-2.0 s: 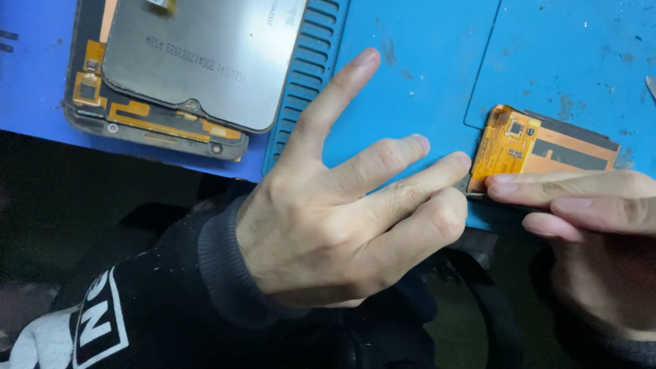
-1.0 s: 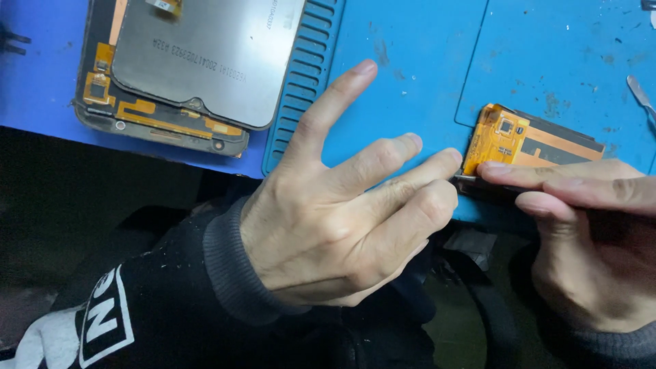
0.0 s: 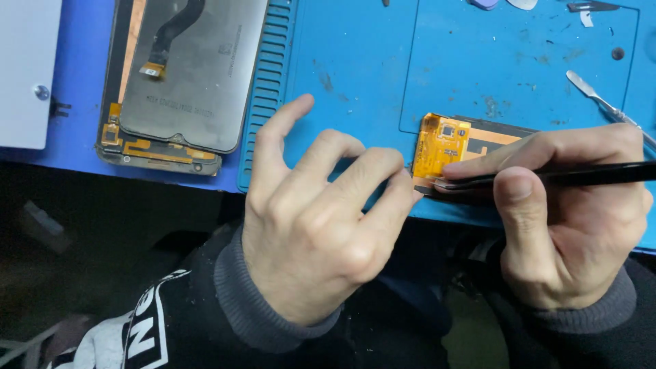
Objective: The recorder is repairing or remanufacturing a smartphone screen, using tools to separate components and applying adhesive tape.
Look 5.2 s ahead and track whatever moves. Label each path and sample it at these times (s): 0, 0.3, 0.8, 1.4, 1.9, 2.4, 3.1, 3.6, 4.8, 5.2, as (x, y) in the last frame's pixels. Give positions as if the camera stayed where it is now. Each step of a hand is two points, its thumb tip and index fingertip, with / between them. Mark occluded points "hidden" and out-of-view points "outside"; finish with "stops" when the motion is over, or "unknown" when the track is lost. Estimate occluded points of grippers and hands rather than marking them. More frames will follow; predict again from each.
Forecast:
black tweezers: (564, 176) (556, 180) (554, 189) (560, 188) (554, 197) (556, 190) (575, 193) (613, 200) (471, 224) (622, 248)
left hand: (405, 184)/(403, 182) (409, 170)/(415, 183) (406, 165)/(409, 150) (410, 198)/(408, 162) (400, 159)/(401, 187) (394, 147)/(395, 151) (339, 295)/(340, 296) (224, 237)/(246, 216) unknown
right hand: (506, 168)/(540, 149) (494, 174)/(528, 151) (498, 176)/(529, 159) (500, 179)/(534, 156) (496, 182)/(514, 173) (498, 176)/(506, 187) (611, 191)/(587, 168) (535, 192)/(582, 160) (495, 234)/(454, 191) (609, 240)/(572, 214)

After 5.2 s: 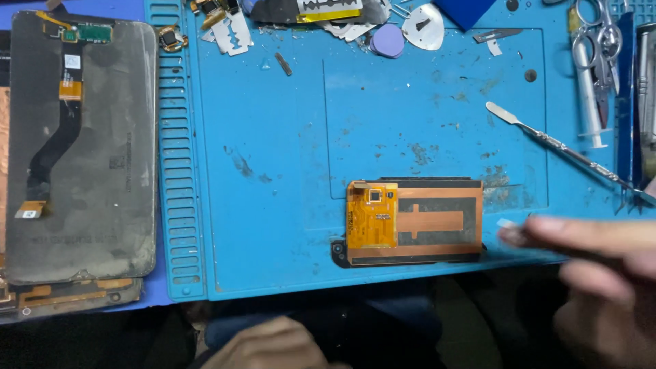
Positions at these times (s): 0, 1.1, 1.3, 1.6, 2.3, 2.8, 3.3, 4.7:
black tweezers: (584, 253) (567, 187) (567, 185) (568, 179) (551, 178) (553, 178) (567, 185) hidden
left hand: outside (443, 223)/(492, 234) (439, 214)/(491, 225) (449, 221)/(478, 238) (472, 223)/(478, 243) (472, 224)/(480, 244) (487, 226)/(479, 245) (464, 213)/(494, 226)
right hand: (571, 245)/(531, 222) (547, 196)/(539, 201) (548, 192)/(537, 195) (537, 183)/(527, 194) (535, 187)/(547, 182) (542, 185)/(561, 176) (547, 196)/(533, 191) (629, 212)/(603, 203)

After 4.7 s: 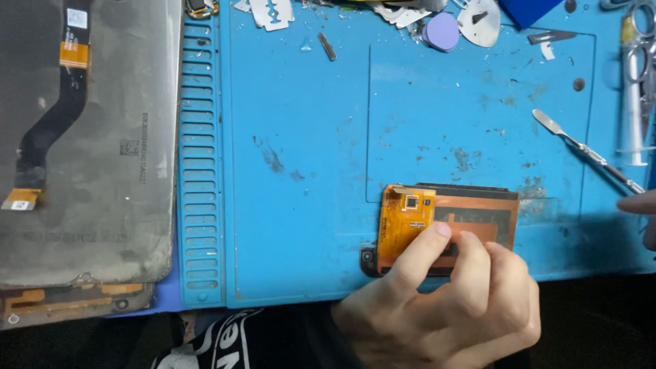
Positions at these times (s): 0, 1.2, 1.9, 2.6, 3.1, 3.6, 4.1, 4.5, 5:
metal spatula pry tool: (592, 154) outside (583, 204) (572, 205) (572, 212) (594, 226) (601, 222) (599, 218) (592, 217)
left hand: (482, 240)/(517, 260) (487, 248)/(512, 251) (468, 239)/(506, 253) (474, 239)/(507, 251) (481, 239)/(506, 251) (483, 237)/(508, 248) (482, 234)/(504, 248) (484, 234)/(509, 247) (477, 229)/(508, 248)
right hand: (609, 221)/(584, 209) (611, 214)/(592, 208) (579, 233)/(611, 215) (562, 229)/(585, 222) (553, 233)/(574, 230) (541, 231)/(554, 232) (554, 228)/(572, 229) (552, 226)/(578, 227) (558, 223)/(578, 224)

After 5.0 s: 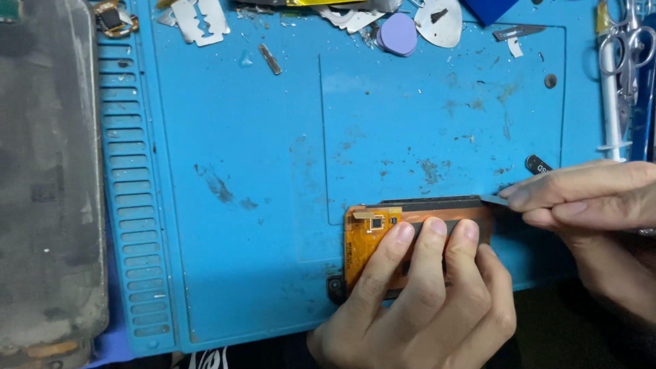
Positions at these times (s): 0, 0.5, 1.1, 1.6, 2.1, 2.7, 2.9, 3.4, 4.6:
right hand: (541, 214)/(561, 215) (530, 214)/(544, 223) (529, 217)/(556, 218) (539, 210)/(558, 213) (558, 212)/(590, 201) (525, 218)/(545, 217) (536, 215)/(552, 213) (531, 215)/(555, 215) (524, 215)/(556, 211)

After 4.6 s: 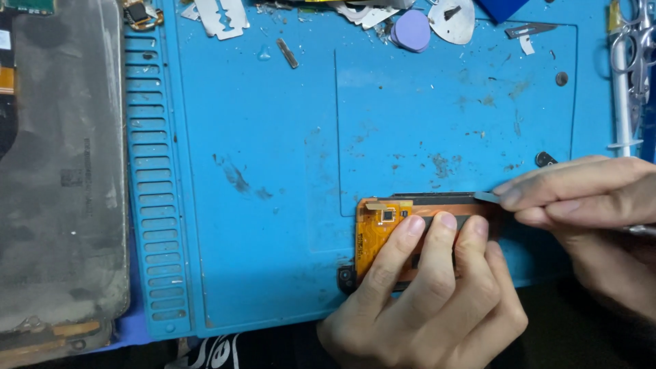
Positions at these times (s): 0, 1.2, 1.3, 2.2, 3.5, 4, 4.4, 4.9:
cracked white phone screen with copper back and orange flex: (425, 240) (425, 240) (425, 240) (425, 240) (425, 240) (425, 240) (425, 240) (487, 249)
metal spatula pry tool: (574, 214) (579, 205) (578, 202) (561, 208) hidden hidden outside outside
left hand: (473, 228)/(491, 247) (482, 226)/(491, 248) (484, 225)/(490, 249) (484, 236)/(483, 255) (492, 242)/(494, 241) (506, 311)/(521, 332) (381, 332)/(384, 298) (458, 258)/(440, 182)
right hand: (529, 217)/(561, 213) (539, 205)/(560, 199) (530, 200)/(547, 201) (494, 203)/(512, 206) unknown

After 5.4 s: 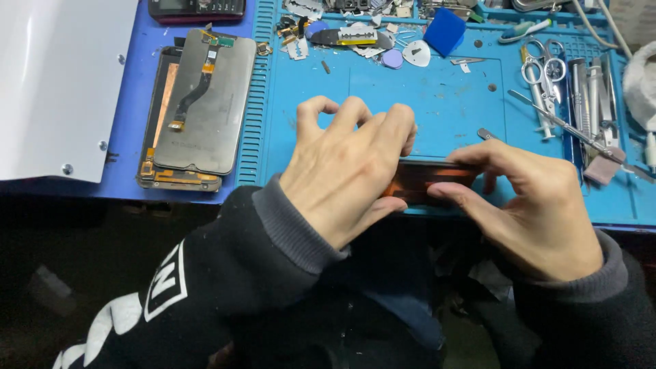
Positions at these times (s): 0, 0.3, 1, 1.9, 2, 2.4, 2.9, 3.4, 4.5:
cracked white phone screen with copper back and orange flex: (425, 182) (440, 190) (437, 170) (435, 177) (434, 178) (436, 179) (438, 176) (415, 192) (419, 231)
left hand: (398, 205)/(405, 139) (329, 201)/(325, 141) (364, 199)/(363, 159) (367, 210)/(359, 154) (369, 210)/(357, 153) (367, 204)/(366, 159) (369, 206)/(333, 147) (390, 199)/(388, 135) (419, 194)/(418, 185)
right hand: (443, 198)/(450, 166) (472, 212)/(475, 217) (460, 200)/(459, 207) (453, 221)/(458, 215) (455, 218)/(457, 215) (457, 220)/(456, 218) (457, 218)/(460, 219) (442, 222)/(444, 232) (465, 188)/(453, 172)

